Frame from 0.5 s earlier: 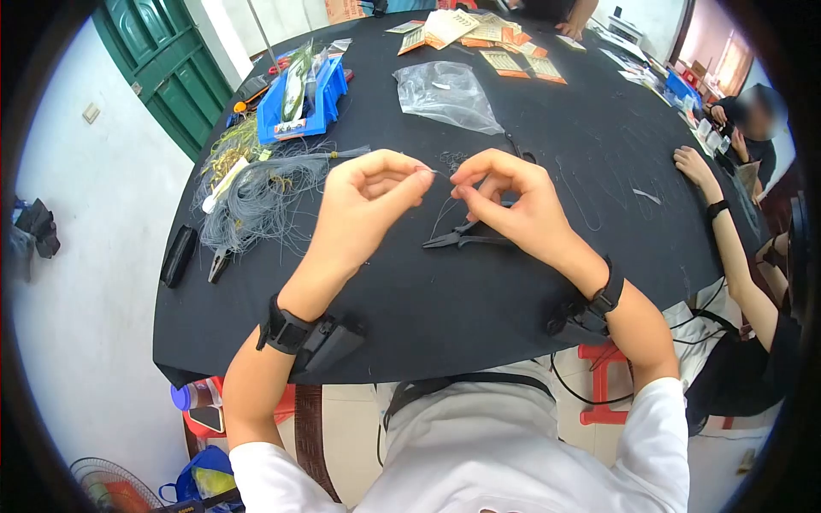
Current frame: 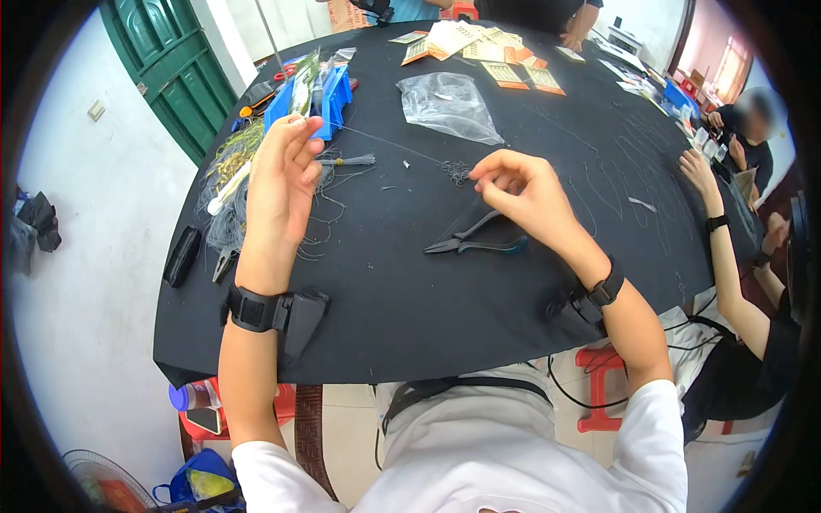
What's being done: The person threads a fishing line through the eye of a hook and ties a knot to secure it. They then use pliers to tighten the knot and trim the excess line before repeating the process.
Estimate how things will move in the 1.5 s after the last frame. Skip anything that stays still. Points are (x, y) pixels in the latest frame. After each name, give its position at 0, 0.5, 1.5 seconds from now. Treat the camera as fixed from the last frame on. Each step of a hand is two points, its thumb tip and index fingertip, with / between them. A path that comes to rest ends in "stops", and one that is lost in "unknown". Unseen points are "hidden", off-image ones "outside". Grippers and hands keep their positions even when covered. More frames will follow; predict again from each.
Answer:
thin gray fishing line: (400, 147) (398, 153) (410, 209)
left hand: (297, 121)/(302, 119) (275, 131)/(283, 133) (305, 208)/(304, 205)
right hand: (487, 186)/(478, 177) (510, 168)/(506, 161) (518, 181)/(513, 179)

